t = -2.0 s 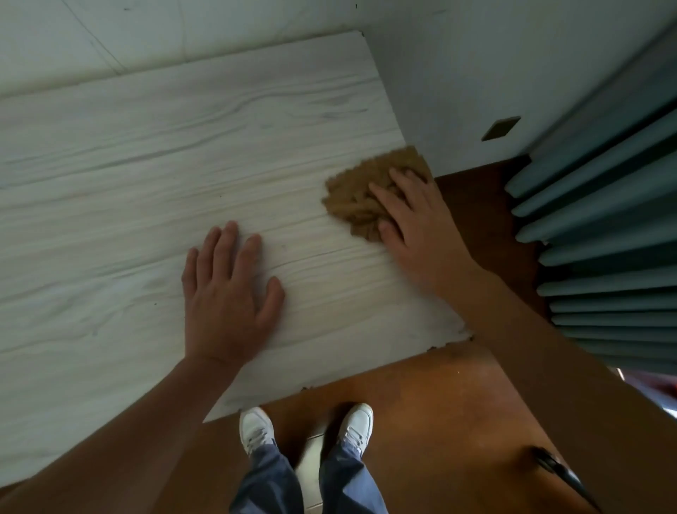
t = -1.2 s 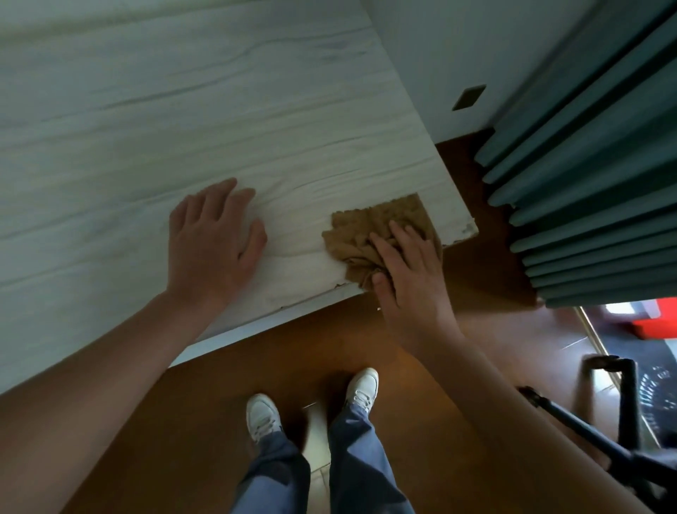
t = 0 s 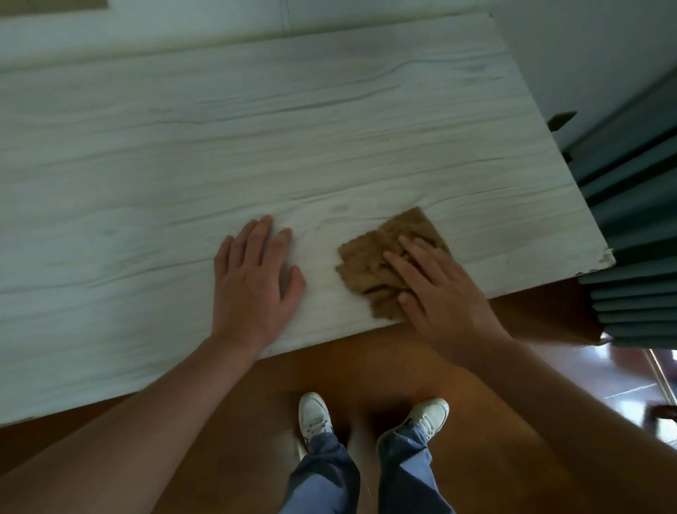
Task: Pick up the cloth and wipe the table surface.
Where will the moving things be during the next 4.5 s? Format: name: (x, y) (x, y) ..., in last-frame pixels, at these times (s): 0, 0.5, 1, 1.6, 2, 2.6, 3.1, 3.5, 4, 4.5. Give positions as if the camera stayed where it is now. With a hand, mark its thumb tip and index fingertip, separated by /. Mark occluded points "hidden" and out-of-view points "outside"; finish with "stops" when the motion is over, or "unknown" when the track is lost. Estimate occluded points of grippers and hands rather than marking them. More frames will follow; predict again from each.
brown cloth: (391, 261) (331, 221) (391, 114) (382, 173) (335, 106) (384, 134) (390, 285) (501, 237) (521, 250) (557, 247)
left hand: (294, 267)/(282, 233) (294, 267)/(278, 235) (291, 266)/(281, 232) (291, 266)/(281, 232) (292, 267)/(282, 234) (291, 265)/(280, 230) (293, 267)/(282, 232) (291, 270)/(283, 233) (370, 279)/(349, 237) (439, 273)/(415, 239)
right hand: (403, 290)/(392, 254) (333, 253)/(323, 217) (385, 133)/(390, 105) (390, 196)/(381, 165) (326, 127)/(328, 95) (386, 158)/(382, 128) (397, 319)/(387, 281) (507, 258)/(504, 225) (526, 281)/(513, 245) (571, 276)/(562, 241)

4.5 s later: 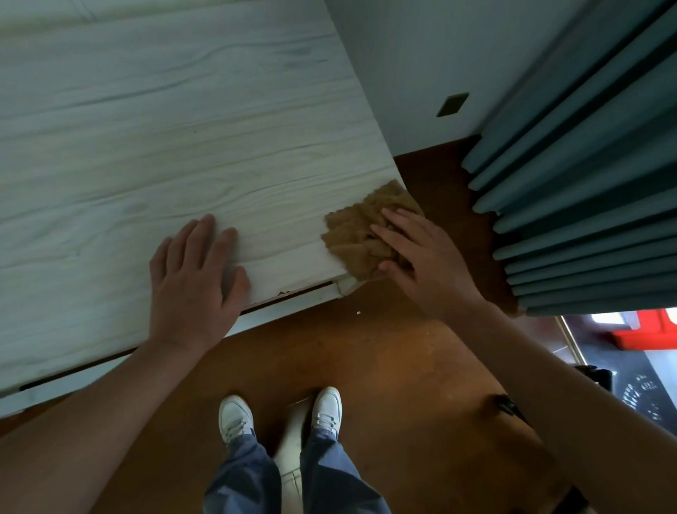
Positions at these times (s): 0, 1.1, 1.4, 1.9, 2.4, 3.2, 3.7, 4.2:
brown cloth: (370, 231) (371, 209) (365, 207) (356, 206) (345, 235) (347, 127) (331, 76) (377, 192)
left hand: (239, 268)/(225, 234) (237, 269)/(224, 233) (238, 269)/(224, 233) (238, 270)/(224, 233) (238, 268)/(224, 233) (241, 175)/(224, 145) stops
right hand: (382, 259)/(378, 224) (380, 228)/(398, 189) (373, 213)/(381, 198) (359, 174)/(358, 161) (359, 256)/(347, 220) (354, 156)/(341, 125) (335, 109)/(323, 78) (382, 230)/(368, 194)

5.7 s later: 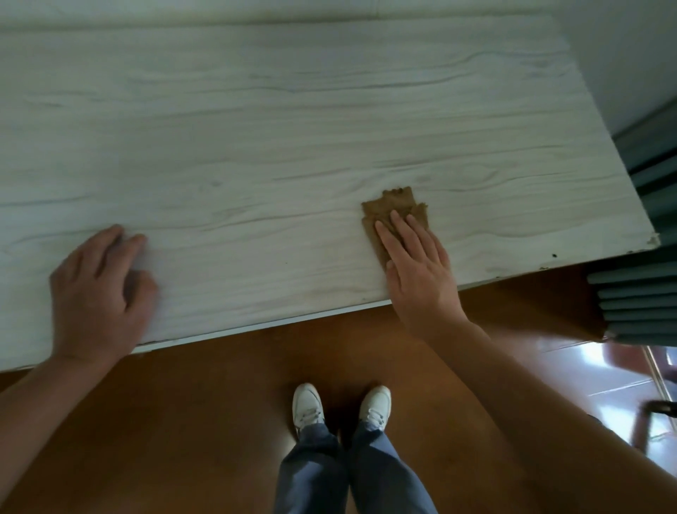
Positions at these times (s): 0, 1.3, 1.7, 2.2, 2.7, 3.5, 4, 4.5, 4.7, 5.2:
brown cloth: (395, 225) (274, 250) (187, 266) (260, 254) (144, 284) outside outside outside outside outside
left hand: (144, 274)/(141, 240) (136, 276)/(132, 243) (66, 284)/(69, 250) (25, 292)/(25, 258) (16, 292)/(23, 261) outside outside outside outside outside
right hand: (393, 259)/(386, 222) (270, 283)/(276, 242) (200, 304)/(200, 264) (257, 286)/(265, 246) (143, 326)/(143, 279) outside outside outside outside outside

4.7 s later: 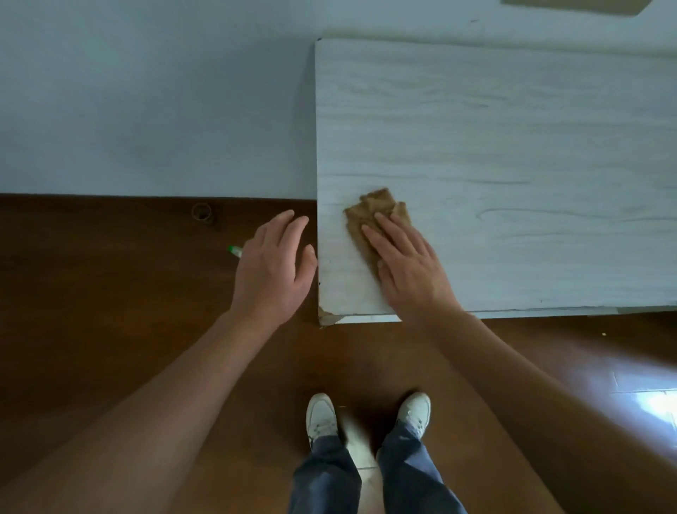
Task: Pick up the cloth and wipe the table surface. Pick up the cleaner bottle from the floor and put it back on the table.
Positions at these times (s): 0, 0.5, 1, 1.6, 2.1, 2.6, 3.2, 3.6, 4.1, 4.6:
brown cloth: (378, 227) (395, 128) (354, 53) (383, 162) (361, 70) (356, 49) (369, 53) stops
left hand: (308, 245)/(300, 219) (353, 217)/(347, 194) (352, 218)/(348, 194) (353, 216)/(341, 193) (352, 218)/(347, 194) (352, 221)/(348, 195) (353, 219)/(345, 195) (358, 233)/(347, 225) (216, 433)/(244, 433) outside
right hand: (379, 258)/(369, 224) (397, 157)/(387, 125) (348, 82)/(339, 56) (384, 198)/(373, 169) (368, 86)/(363, 53) (385, 65)/(360, 46) (403, 122)/(399, 115) (488, 275)/(472, 268) outside/(484, 508) outside

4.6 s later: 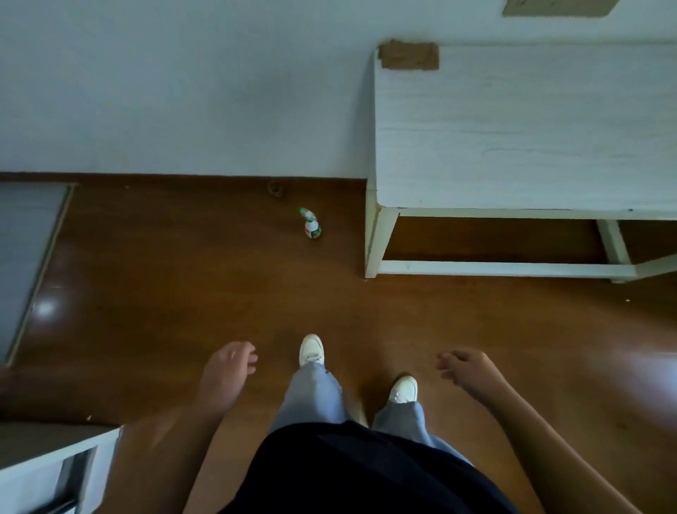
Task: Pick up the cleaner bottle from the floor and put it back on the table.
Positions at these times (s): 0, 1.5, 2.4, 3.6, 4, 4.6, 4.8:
white spray cleaner bottle with green nozzle: (311, 225) (311, 225) (307, 201) (359, 390) (462, 380) (586, 274) (595, 213)
left hand: (248, 343)/(256, 349) (245, 222)/(249, 230) (236, 198)/(240, 206) (290, 236)/(289, 246) (383, 260)/(377, 269) (474, 209)/(465, 222) (438, 206)/(434, 219)
right hand: (443, 356)/(437, 365) (299, 206)/(301, 208) (306, 191)/(316, 189) (368, 377)/(380, 388) (486, 379)/(498, 389) (618, 251)/(627, 251) (630, 190)/(633, 182)

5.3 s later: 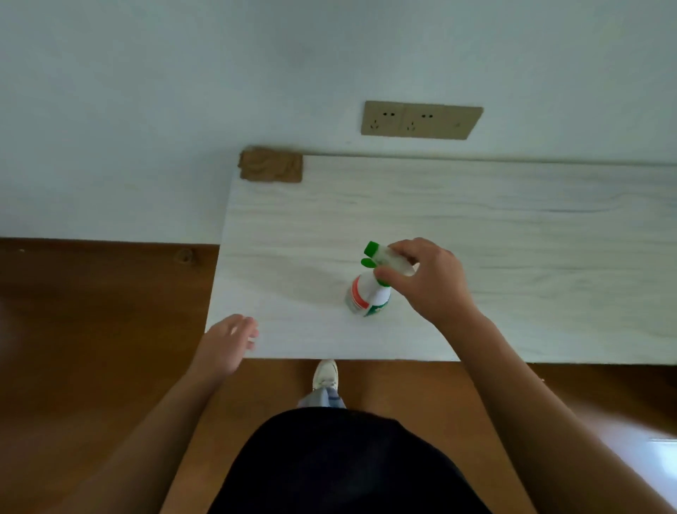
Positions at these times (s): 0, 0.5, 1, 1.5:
white spray cleaner bottle with green nozzle: (371, 286) (392, 176) (358, 138) (362, 143)
left hand: (251, 319)/(258, 329) (289, 259)/(294, 269) (281, 256)/(288, 264) (279, 251)/(286, 259)
right hand: (377, 270)/(386, 253) (389, 149)/(394, 135) (352, 111)/(353, 95) (356, 111)/(371, 111)

